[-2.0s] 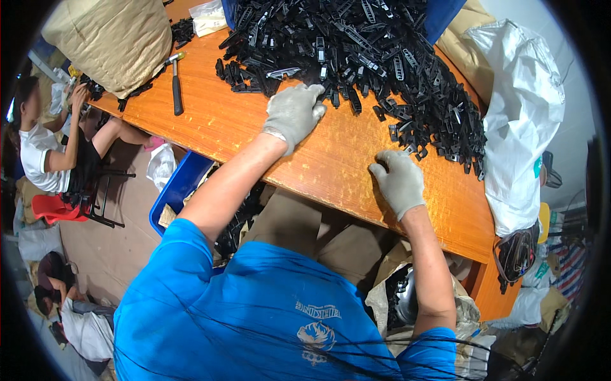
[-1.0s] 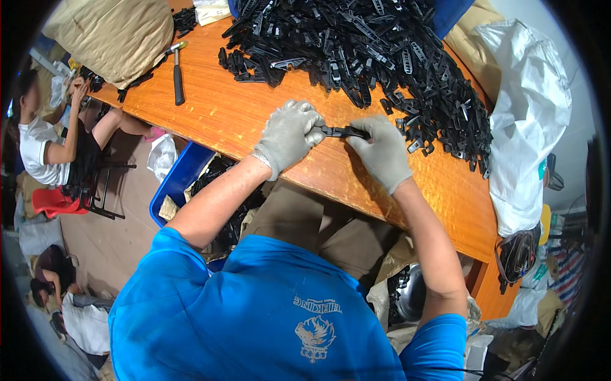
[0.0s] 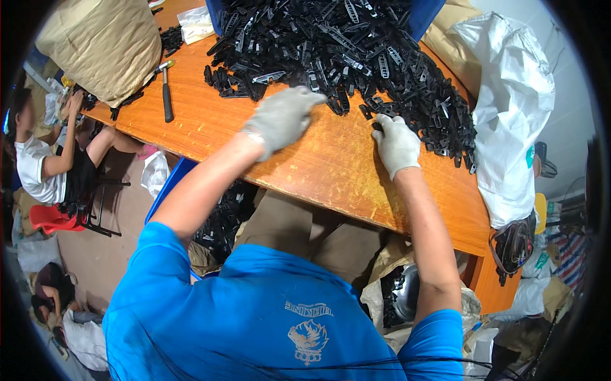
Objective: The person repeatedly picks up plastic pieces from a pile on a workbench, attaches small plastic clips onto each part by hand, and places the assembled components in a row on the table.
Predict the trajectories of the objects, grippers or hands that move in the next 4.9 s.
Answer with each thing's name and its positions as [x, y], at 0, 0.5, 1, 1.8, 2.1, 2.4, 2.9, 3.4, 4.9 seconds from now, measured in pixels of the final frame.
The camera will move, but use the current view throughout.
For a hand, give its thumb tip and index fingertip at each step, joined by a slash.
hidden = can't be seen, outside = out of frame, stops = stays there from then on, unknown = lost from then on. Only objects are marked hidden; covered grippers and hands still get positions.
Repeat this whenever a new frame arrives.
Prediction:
long black plastic part: hidden [327, 141] [313, 140] [302, 144] [245, 177] hidden hidden hidden hidden
small black plastic clip: [377, 126] [360, 141] [347, 154] [310, 144] [250, 179] hidden hidden hidden hidden
long black plastic part: hidden hidden hidden [309, 105] [309, 105] [313, 108] [310, 118] [301, 141] hidden
small black plastic clip: hidden hidden hidden [375, 144] [375, 144] [375, 143] [354, 161] [322, 137] hidden
left hand: [308, 118]/[318, 99] [319, 138]/[327, 136] [307, 148]/[309, 137] [299, 150]/[299, 142] [232, 176]/[240, 162] [299, 115]/[307, 105] [299, 141]/[304, 136] [295, 146]/[291, 141] [305, 117]/[309, 106]
right hand: [378, 133]/[380, 122] [371, 145]/[367, 141] [351, 155]/[349, 151] [310, 152]/[311, 146] [319, 163]/[322, 155] [372, 147]/[377, 140] [356, 166]/[358, 158] [323, 146]/[324, 138] [351, 150]/[350, 138]

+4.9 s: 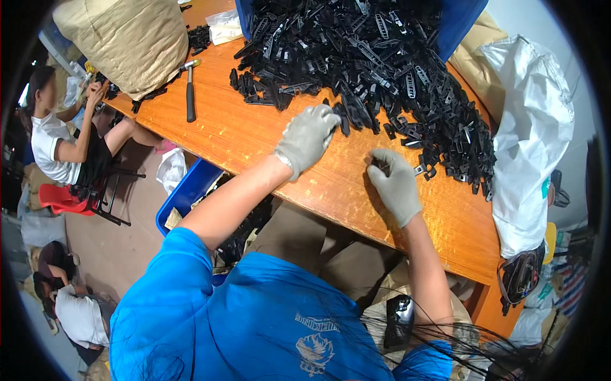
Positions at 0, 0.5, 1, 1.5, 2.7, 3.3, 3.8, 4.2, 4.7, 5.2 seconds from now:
long black plastic part: hidden [337, 147] [348, 165] [330, 170] hidden hidden hidden hidden hidden hidden
small black plastic clip: [375, 162] [366, 183] [365, 183] [349, 170] hidden hidden hidden hidden hidden hidden
long black plastic part: hidden hidden [307, 133] [307, 133] [324, 135] [334, 170] [330, 172] hidden hidden hidden
small black plastic clip: hidden hidden hidden hidden hidden [384, 177] [339, 174] hidden hidden hidden
long black plastic part: hidden hidden hidden hidden hidden hidden hidden hidden [360, 134] [353, 170]
small black plastic clip: hidden hidden hidden hidden hidden hidden hidden hidden [429, 165] [374, 175]
left hand: [329, 131]/[334, 120] [329, 146]/[340, 135] [341, 166]/[346, 158] [321, 171]/[321, 163] [322, 147]/[320, 136] [322, 172]/[323, 159] [323, 174]/[323, 169] [258, 188]/[265, 176] [362, 143]/[360, 130] [341, 174]/[347, 163]
right hand: [372, 169]/[372, 157] [366, 187]/[369, 179] [366, 189]/[369, 183] [351, 176]/[352, 169] [388, 186]/[382, 181] [379, 182]/[387, 177] [344, 182]/[348, 180] [358, 187]/[358, 183] [427, 181]/[421, 173] [380, 179]/[376, 175]

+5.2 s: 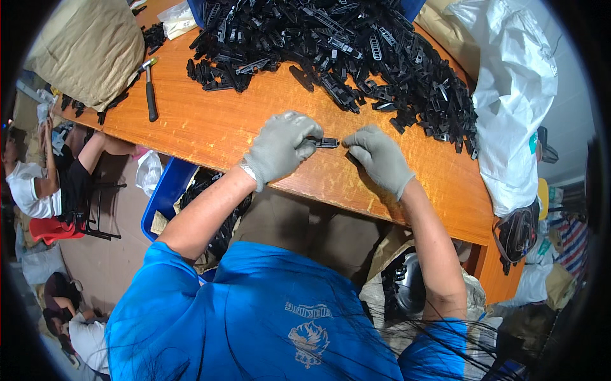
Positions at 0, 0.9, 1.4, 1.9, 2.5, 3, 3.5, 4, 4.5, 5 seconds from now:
long black plastic part: [323, 143] [314, 143] [303, 139] hidden hidden hidden hidden hidden hidden hidden
small black plastic clip: [347, 145] [327, 143] [310, 139] hidden hidden hidden hidden hidden hidden hidden
long black plastic part: hidden hidden hidden hidden [321, 107] [307, 139] [305, 137] hidden hidden hidden
small black plastic clip: hidden hidden hidden [390, 123] [354, 151] [328, 138] [312, 137] hidden hidden hidden
long black plastic part: hidden hidden hidden hidden hidden hidden [331, 99] [331, 99] [356, 118] [333, 143]
left hand: [311, 149]/[315, 136] [306, 146]/[304, 141] [297, 144]/[296, 138] [296, 130]/[301, 112] [309, 116]/[310, 116] [297, 140]/[297, 131] [301, 140]/[299, 134] [263, 132]/[270, 114] [350, 127]/[343, 122] [320, 148]/[327, 131]
right hand: [353, 149]/[349, 145] [337, 146]/[338, 146] [310, 147]/[317, 142] [392, 127]/[392, 122] [345, 158]/[358, 150] [328, 146]/[330, 138] [312, 145]/[315, 139] [387, 114]/[388, 103] [385, 137]/[388, 133] [390, 137]/[399, 133]

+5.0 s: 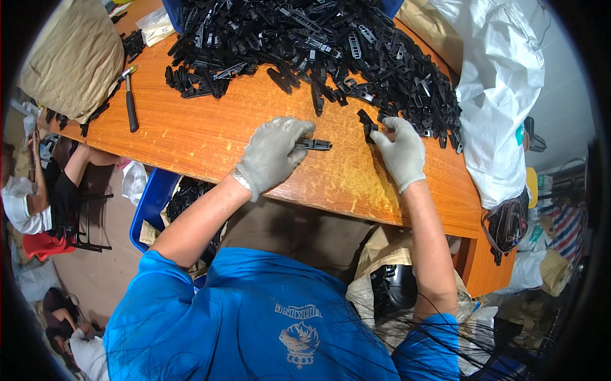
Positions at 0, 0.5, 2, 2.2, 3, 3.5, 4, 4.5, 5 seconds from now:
long black plastic part: [314, 145] [312, 145] [272, 176] stops
small black plastic clip: [373, 130] [376, 134] [282, 178] stops
long black plastic part: [317, 99] [317, 99] hidden [314, 124] [299, 131] [296, 161] stops
small black plastic clip: hidden hidden [360, 136] [346, 154] [308, 130] [308, 161] stops
long black plastic part: hidden hidden hidden [280, 81] [280, 81] [286, 82] [308, 122] [304, 132] [299, 122]
small black plastic clip: hidden hidden hidden [364, 117] [364, 117] [361, 113] [349, 133] [328, 141] [325, 129]
left hand: [302, 149]/[309, 132] [302, 150]/[301, 139] [321, 112]/[313, 97] [313, 137]/[309, 124] [299, 139]/[298, 131] [295, 90]/[282, 80] [300, 130]/[302, 117] [310, 143]/[309, 134] [312, 130]/[311, 128]
right hand: [374, 135]/[383, 130] [377, 145]/[383, 135] [350, 141]/[352, 131] [346, 159]/[349, 152] [308, 140]/[309, 135] [359, 117]/[366, 109] [346, 138]/[357, 133] [316, 151]/[325, 139] [321, 135]/[322, 119]

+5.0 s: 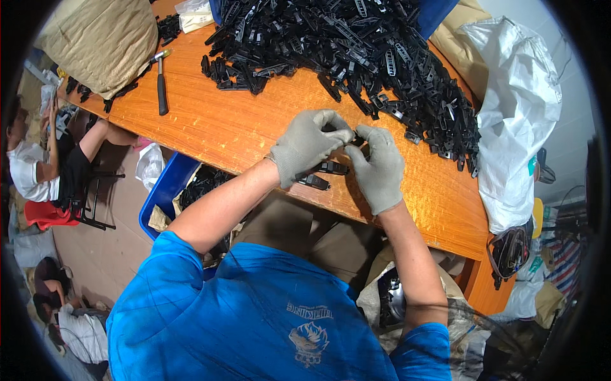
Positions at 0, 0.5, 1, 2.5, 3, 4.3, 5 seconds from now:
long black plastic part: [334, 130] [334, 132] [331, 145] [334, 157] stops
small black plastic clip: [358, 140] [354, 132] [339, 146] [345, 156] stops
long black plastic part: hidden hidden hidden [339, 125] [338, 122] [340, 124] [347, 148]
small black plastic clip: hidden hidden hidden [353, 125] [348, 123] [347, 124] [357, 151]
left hand: [345, 139]/[344, 137] [323, 135]/[323, 127] [324, 137]/[326, 131] [329, 129]/[328, 123] [330, 126]/[328, 121] [333, 130]/[331, 124] [336, 92]/[343, 85]
right hand: [353, 146]/[357, 130] [354, 142]/[355, 133] [343, 154]/[344, 146] [359, 136]/[358, 128] [351, 130]/[351, 122] [341, 134]/[346, 126] [378, 109]/[370, 101]

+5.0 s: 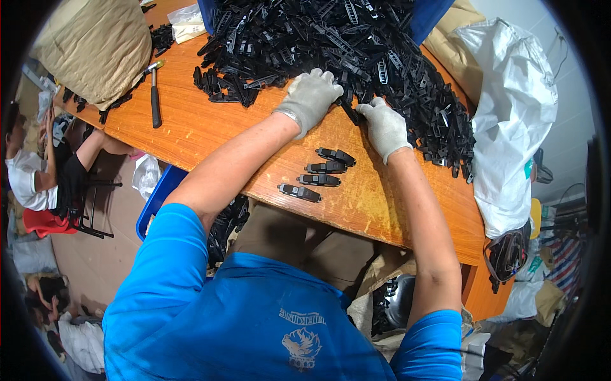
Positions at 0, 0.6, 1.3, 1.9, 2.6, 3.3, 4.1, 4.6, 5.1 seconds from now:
long black plastic part: hidden [341, 135] [344, 142] [341, 138] [338, 136] [343, 156] stops
small black plastic clip: hidden [361, 143] [373, 142] [361, 142] [344, 136] [351, 154] stops
long black plastic part: hidden hidden hidden hidden hidden [341, 122] [346, 137] stops
small black plastic clip: hidden hidden hidden hidden hidden [389, 128] [370, 143] [367, 142] [348, 138]
left hand: [327, 102]/[334, 94] [337, 134]/[342, 125] [344, 142]/[348, 131] [329, 139]/[327, 133] [333, 138]/[330, 134] [336, 118]/[335, 112] [335, 137]/[333, 132] stops
right hand: [370, 117]/[362, 109] [355, 151]/[356, 140] [361, 144]/[365, 139] [359, 150]/[364, 143] [343, 143]/[345, 137] [394, 135]/[393, 127] [371, 150]/[376, 143] [365, 149]/[369, 142] [353, 143]/[353, 136]

